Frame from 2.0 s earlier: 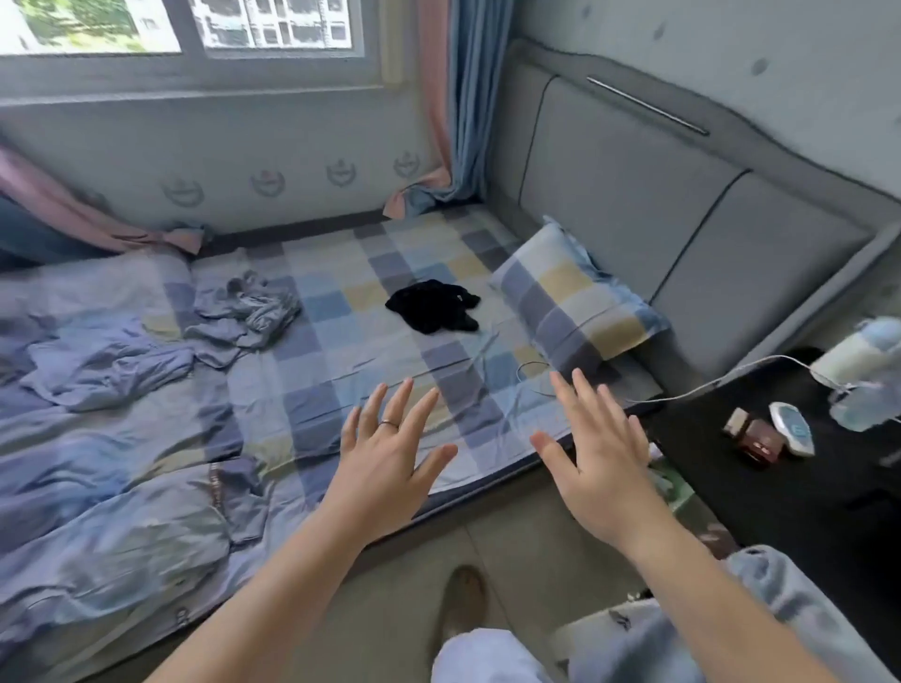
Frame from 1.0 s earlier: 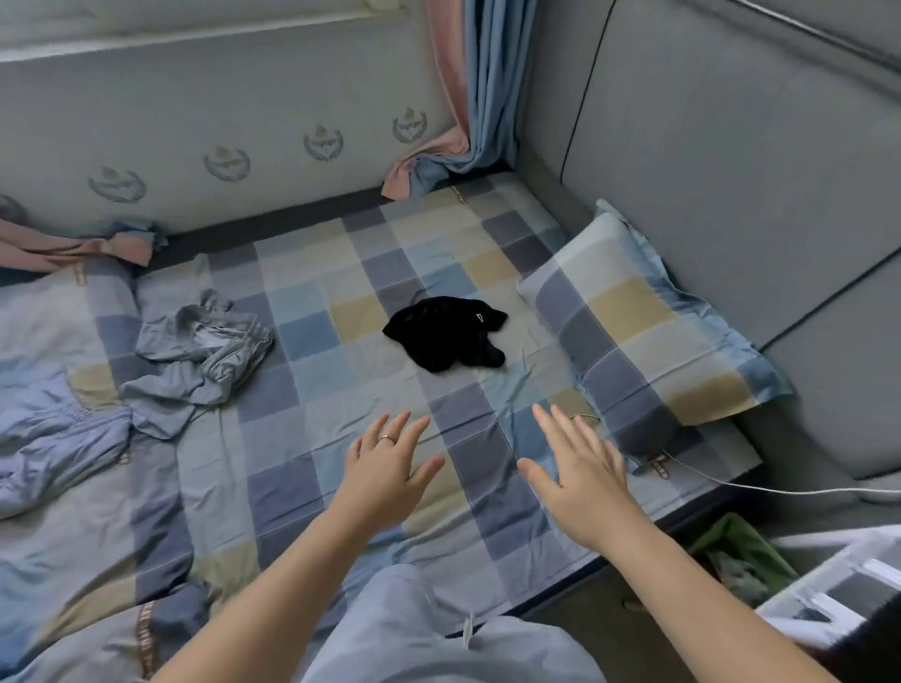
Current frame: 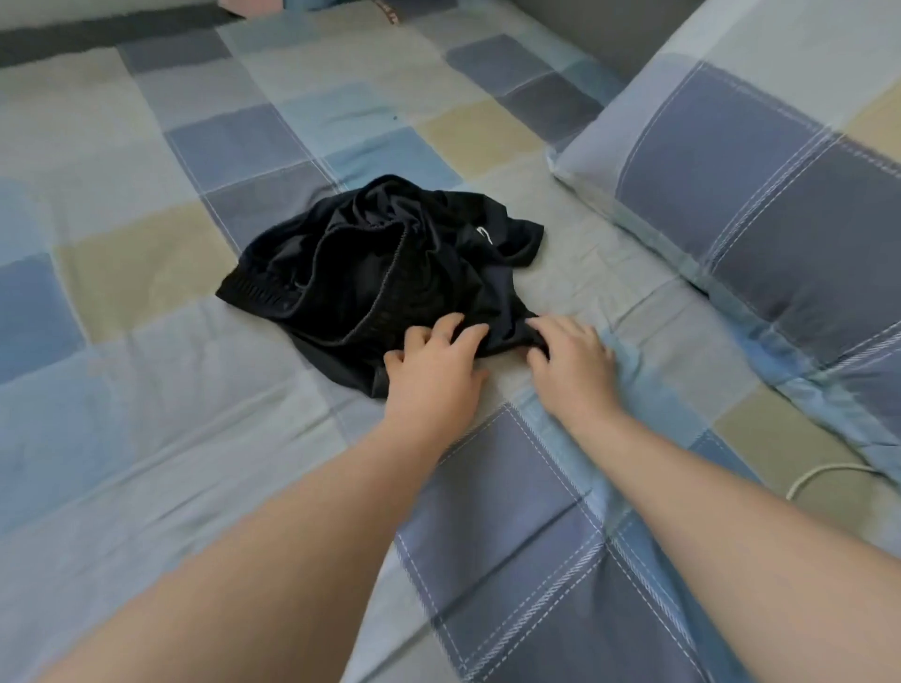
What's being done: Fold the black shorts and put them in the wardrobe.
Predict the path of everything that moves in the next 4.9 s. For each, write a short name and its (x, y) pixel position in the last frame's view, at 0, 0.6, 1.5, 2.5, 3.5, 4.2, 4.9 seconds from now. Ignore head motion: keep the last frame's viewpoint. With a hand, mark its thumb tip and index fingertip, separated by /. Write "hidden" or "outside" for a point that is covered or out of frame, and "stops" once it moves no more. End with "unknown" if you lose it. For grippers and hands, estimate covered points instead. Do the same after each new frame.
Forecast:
black shorts: (387, 275) (419, 306) hidden hidden hidden hidden hidden
left hand: (480, 365)/(480, 321) (472, 513)/(467, 548) unknown
right hand: (532, 350)/(528, 319) (565, 499)/(579, 536) unknown

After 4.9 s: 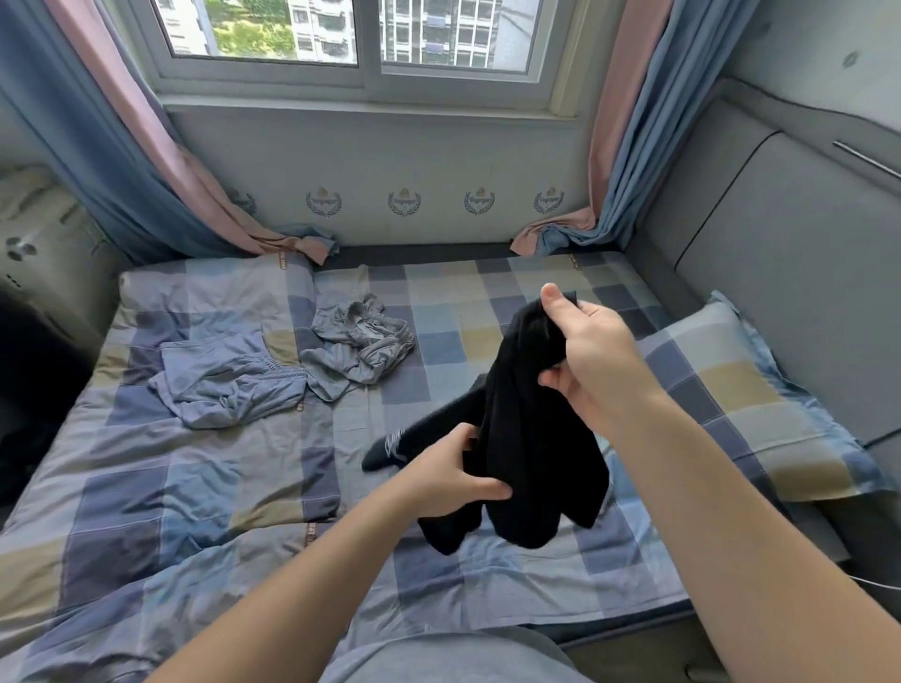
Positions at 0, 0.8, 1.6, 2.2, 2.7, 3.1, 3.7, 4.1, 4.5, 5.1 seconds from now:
black shorts: (524, 444) (454, 476) (475, 430) (508, 440) (441, 485) (398, 491) (481, 457) (463, 475) (437, 501) (452, 455)
left hand: (511, 495)/(492, 448) (432, 365)/(435, 386) (435, 370)/(435, 376) (449, 417)/(449, 422) (445, 410)/(459, 407) (397, 416)/(442, 411) (422, 455)/(418, 448) (395, 434)/(414, 414) (450, 407)/(457, 388) (369, 463)/(394, 443)
right hand: (541, 284)/(529, 316) (486, 451)/(503, 367) (518, 393)/(500, 388) (579, 350)/(541, 347) (532, 472)/(545, 462) (426, 437)/(421, 416) (526, 347)/(538, 372) (582, 422)/(563, 406) (474, 476)/(485, 452) (482, 376)/(467, 374)

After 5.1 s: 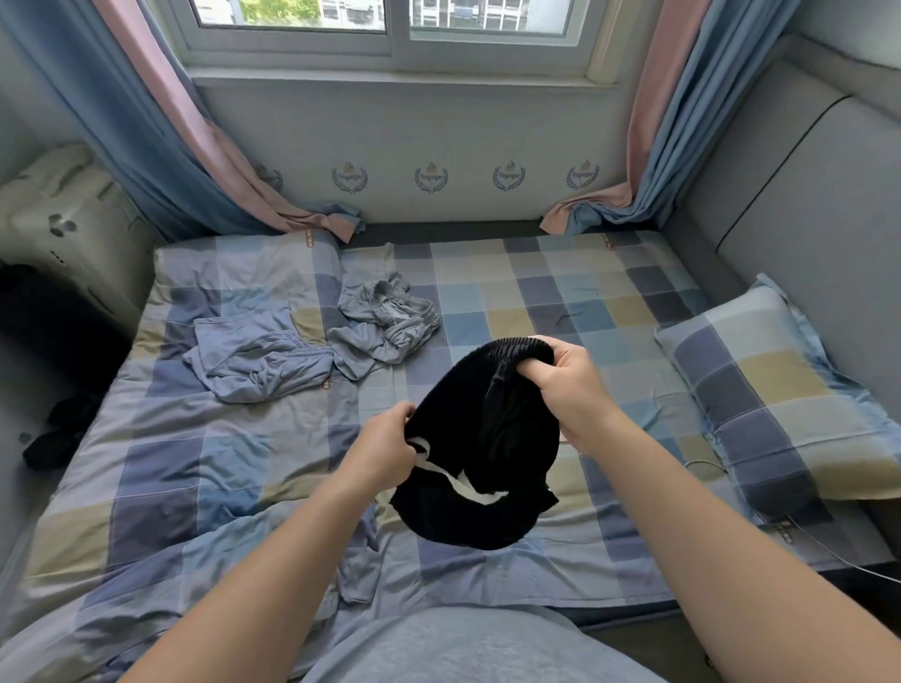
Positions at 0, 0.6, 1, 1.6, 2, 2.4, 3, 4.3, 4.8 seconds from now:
black shorts: (481, 444) (503, 433) (438, 464) (475, 475) (475, 467) (480, 437) (480, 486) (533, 401) (510, 447)
left hand: (397, 447)/(422, 428) (462, 407)/(462, 385) (362, 410)/(381, 404) (410, 402)/(401, 412) (394, 445)/(407, 422) (404, 378)/(413, 398) (476, 393)/(490, 388) (481, 387)/(498, 379) (485, 503)/(501, 492)
right hand: (515, 364)/(500, 361) (512, 368)/(494, 366) (614, 410)/(592, 408) (566, 418)/(558, 409) (588, 411)/(580, 410) (586, 383)/(597, 402) (499, 401)/(497, 397) (547, 392)/(549, 372) (556, 506)/(556, 491)

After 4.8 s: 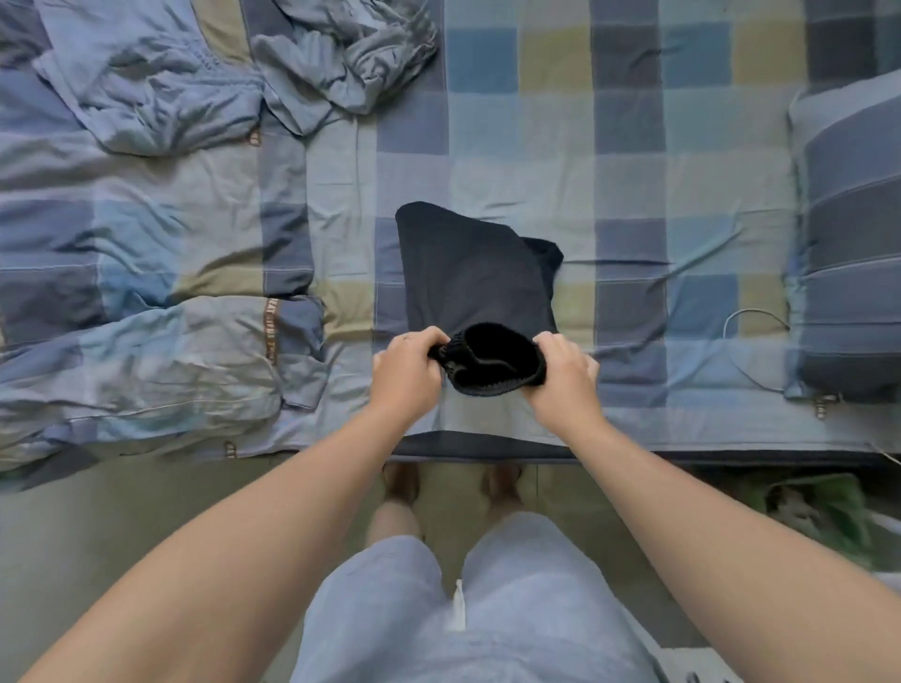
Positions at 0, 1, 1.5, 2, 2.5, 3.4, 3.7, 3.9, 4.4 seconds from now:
black shorts: (476, 289) (467, 391) (467, 380) (465, 395) (458, 518) outside outside outside outside
left hand: (423, 362)/(449, 350) (433, 374)/(433, 374) (432, 374)/(376, 362) (440, 384)/(417, 388) (441, 457)/(420, 449) outside unknown
right hand: (522, 380)/(527, 361) (489, 375)/(497, 373) (515, 373)/(560, 372) (485, 391)/(503, 396) (522, 514)/(535, 518) unknown

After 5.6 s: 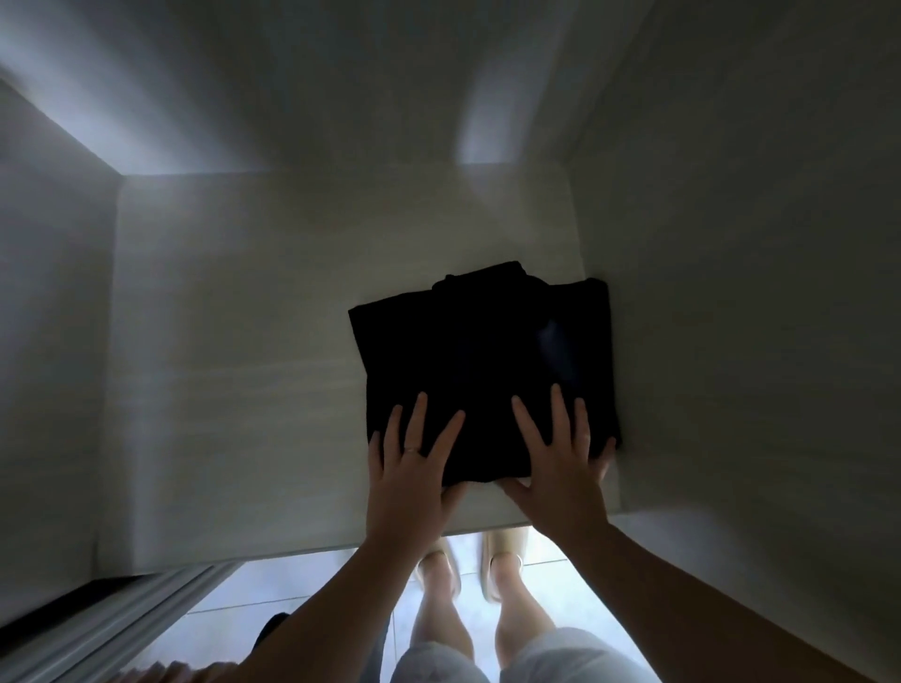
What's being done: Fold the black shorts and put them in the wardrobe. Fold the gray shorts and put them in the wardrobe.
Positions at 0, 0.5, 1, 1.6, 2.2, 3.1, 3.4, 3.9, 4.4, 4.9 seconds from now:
black shorts: (486, 373) (481, 270) (477, 242) (490, 256) (490, 256) hidden hidden hidden hidden hidden
left hand: (464, 489)/(454, 418) (463, 350)/(452, 295) (460, 353)/(441, 295) (444, 567)/(402, 491) outside unknown
right hand: (492, 488)/(519, 408) (494, 346)/(516, 283) (502, 342)/(524, 285) (502, 538)/(529, 455) outside unknown

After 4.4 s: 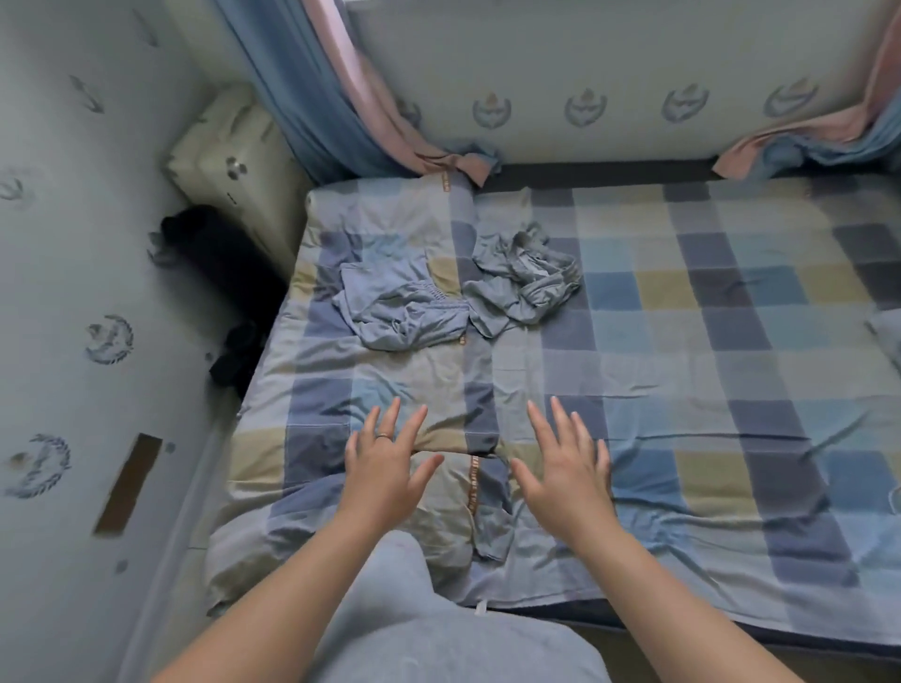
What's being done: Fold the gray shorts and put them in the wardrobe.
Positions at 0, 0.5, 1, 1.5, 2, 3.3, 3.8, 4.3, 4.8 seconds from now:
light blue-gray shorts: (398, 306) (398, 306) (398, 306) (410, 327) (409, 325) (425, 352) (537, 468) (562, 476) (601, 441)
left hand: (442, 448)/(422, 404) (405, 354)/(397, 322) (342, 307)/(336, 292) (355, 301)/(348, 301) (351, 304)/(352, 305) (425, 367)/(436, 368) (497, 392)/(511, 405) (551, 409)/(547, 421) (550, 433)/(542, 455)
right hand: (512, 451)/(533, 396) (459, 361)/(474, 316) (371, 302)/(379, 276) (360, 289)/(356, 268) (353, 273)/(348, 270) (466, 370)/(462, 367) (609, 400)/(606, 387) (644, 333)/(658, 315) (813, 332)/(822, 298)

